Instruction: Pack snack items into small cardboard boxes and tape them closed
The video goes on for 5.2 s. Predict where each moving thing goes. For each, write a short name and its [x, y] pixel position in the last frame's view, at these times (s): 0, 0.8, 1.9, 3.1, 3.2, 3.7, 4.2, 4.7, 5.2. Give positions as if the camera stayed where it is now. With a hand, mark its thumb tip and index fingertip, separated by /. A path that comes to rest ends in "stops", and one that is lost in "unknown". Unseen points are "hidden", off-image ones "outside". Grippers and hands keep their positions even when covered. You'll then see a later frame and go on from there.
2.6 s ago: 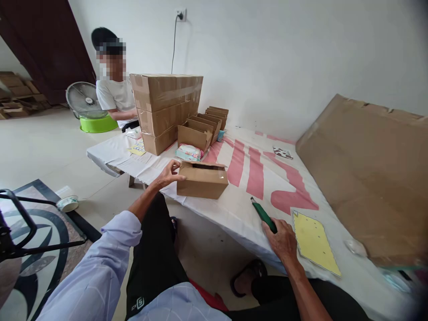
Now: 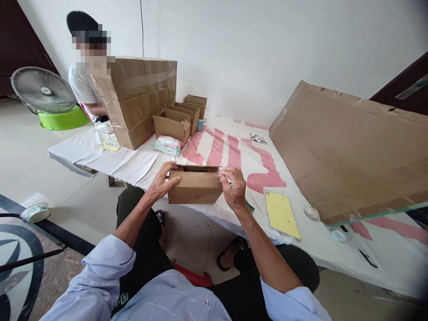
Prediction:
small open cardboard box: [195, 185] [198, 186] [202, 185] [207, 191] [208, 191] [211, 192] [212, 193] [223, 198] [223, 198]
strip of clear tape: [219, 177] [228, 173] [240, 189] [223, 186] [224, 186] [227, 178] [226, 175] [232, 179] [237, 184]
left hand: [180, 178]/[180, 171] [179, 178]/[180, 173] [180, 181]/[175, 163] [215, 174]/[216, 176] [215, 173]/[215, 177] [217, 169]/[217, 173] [217, 169]/[215, 172] [231, 168]/[221, 172] [236, 181]/[232, 182]
right hand: [220, 173]/[217, 176] [235, 163]/[232, 169] [243, 183]/[241, 190] [227, 186]/[225, 188] [229, 185]/[226, 187] [234, 181]/[230, 184] [232, 179]/[228, 182] [236, 181]/[232, 184] [241, 188]/[239, 192]

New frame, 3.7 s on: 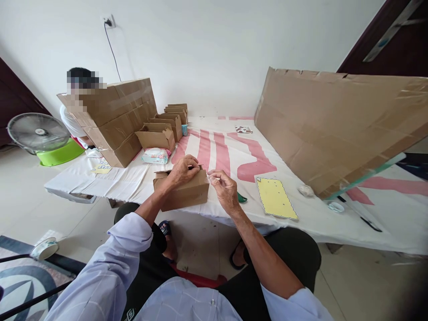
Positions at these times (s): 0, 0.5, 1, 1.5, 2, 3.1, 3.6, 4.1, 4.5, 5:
strip of clear tape: [207, 175] [205, 172] [207, 174] [208, 178] [205, 198] [202, 208] [208, 208] [210, 199] [212, 195] [211, 198]
left hand: [198, 168]/[198, 172] [197, 168]/[196, 171] [202, 165]/[197, 170] [206, 175]/[206, 177] [201, 204]/[215, 175] [206, 211]/[221, 180] [216, 213]/[216, 207] [216, 204]/[207, 202] [218, 193]/[208, 196] [218, 196]/[210, 196]
right hand: [209, 176]/[209, 180] [208, 175]/[207, 179] [211, 176]/[210, 179] [210, 181]/[211, 185] [214, 196]/[214, 202] [200, 205]/[207, 208] [202, 205]/[197, 196] [213, 194]/[204, 192] [203, 199]/[204, 191] [211, 200]/[206, 206]

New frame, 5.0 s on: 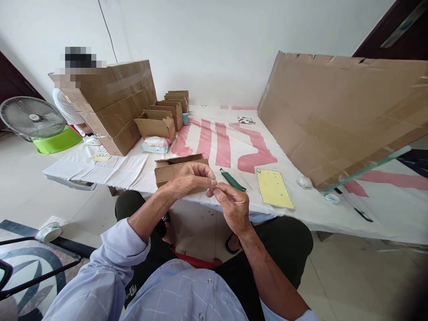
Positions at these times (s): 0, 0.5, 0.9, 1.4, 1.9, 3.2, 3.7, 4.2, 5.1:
strip of clear tape: [213, 186] [214, 188] [215, 194] [229, 204] [251, 214] [297, 222] [241, 223] [209, 235] [198, 240]
whitish ball of wadded tape: [304, 183] [304, 183] [304, 183] [304, 183] [304, 183] [301, 197] [226, 204] [191, 215] [186, 217]
left hand: [220, 183]/[212, 184] [213, 179]/[214, 182] [222, 190]/[214, 192] [236, 204]/[228, 203] [256, 189]/[248, 187] [306, 208]/[299, 190] [233, 224]/[234, 197] [198, 233]/[194, 204] [186, 227]/[191, 207]
right hand: [213, 188]/[207, 194] [220, 195]/[215, 202] [221, 200]/[215, 196] [229, 201]/[227, 206] [253, 211]/[251, 216] [302, 227]/[297, 228] [242, 228]/[239, 230] [211, 239]/[209, 241] [201, 245]/[197, 251]

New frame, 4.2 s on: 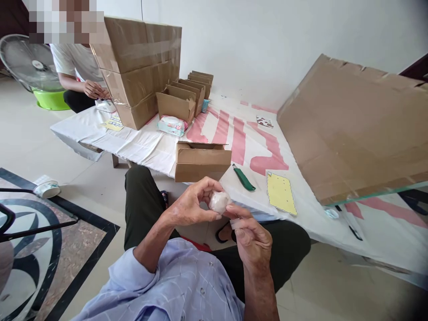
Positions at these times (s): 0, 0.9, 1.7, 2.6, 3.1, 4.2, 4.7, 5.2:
strip of clear tape: [233, 224] [225, 227] [219, 203] [227, 209] [224, 208] hidden hidden hidden
whitish ball of wadded tape: [219, 202] [217, 204] [215, 226] [219, 225] [215, 213] [213, 205] [214, 197] [216, 195]
left hand: [226, 220]/[222, 193] [216, 213]/[222, 195] [214, 240]/[221, 201] [221, 237]/[225, 217] [219, 221]/[219, 204] [217, 207]/[218, 195] [220, 196]/[216, 185] [222, 195]/[217, 184]
right hand: [235, 228]/[232, 229] [227, 232]/[223, 237] [229, 210]/[224, 211] [231, 213]/[223, 211] [225, 208]/[220, 208] [217, 203]/[216, 211] [215, 202]/[213, 210] [221, 202]/[216, 200]

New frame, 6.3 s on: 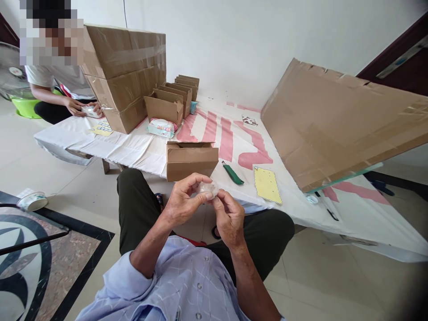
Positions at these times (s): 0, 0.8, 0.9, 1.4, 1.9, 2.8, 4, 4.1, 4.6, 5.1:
whitish ball of wadded tape: [207, 191] [213, 193] [213, 194] [212, 197] [213, 200] [216, 192] [212, 192] [212, 191] [213, 193] [210, 195]
left hand: [214, 194]/[212, 185] [215, 203]/[212, 186] [213, 202]/[211, 188] [206, 196]/[213, 190] [207, 193]/[212, 188] [209, 190]/[215, 184] [215, 198]/[216, 186] [214, 197]/[215, 185] [218, 206]/[217, 186] [214, 199]/[214, 189]
right hand: [213, 196]/[207, 198] [222, 190]/[216, 186] [221, 191]/[215, 188] [222, 200]/[216, 191] [219, 207]/[211, 191] [222, 197]/[213, 186] [223, 189]/[212, 196] [221, 189]/[212, 195] [221, 187]/[210, 194] [216, 191]/[208, 189]

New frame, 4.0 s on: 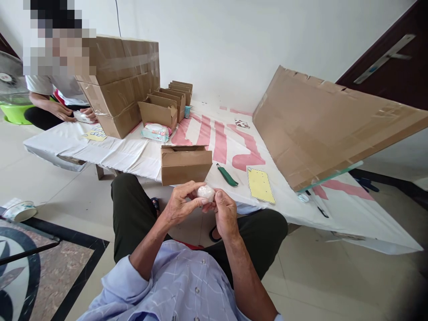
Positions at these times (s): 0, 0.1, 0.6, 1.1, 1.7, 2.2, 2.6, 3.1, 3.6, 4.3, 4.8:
whitish ball of wadded tape: [206, 193] [205, 193] [207, 195] [204, 197] [205, 197] [218, 208] [231, 214] [209, 203] [203, 201] [262, 187] [275, 186]
left hand: [209, 200]/[209, 188] [208, 198]/[209, 186] [212, 207]/[210, 187] [208, 201]/[208, 191] [203, 201]/[202, 189] [215, 205]/[214, 199] [228, 211]/[229, 206] [204, 198]/[212, 196] [198, 197]/[206, 195] [215, 209]/[217, 205] [218, 215]/[218, 214]
right hand: [216, 190]/[206, 198] [214, 190]/[206, 197] [214, 189]/[204, 196] [210, 193]/[203, 191] [211, 199]/[202, 195] [229, 213]/[216, 202] [237, 216]/[227, 209] [213, 201]/[209, 198] [204, 200]/[201, 196] [264, 184]/[262, 186] unknown

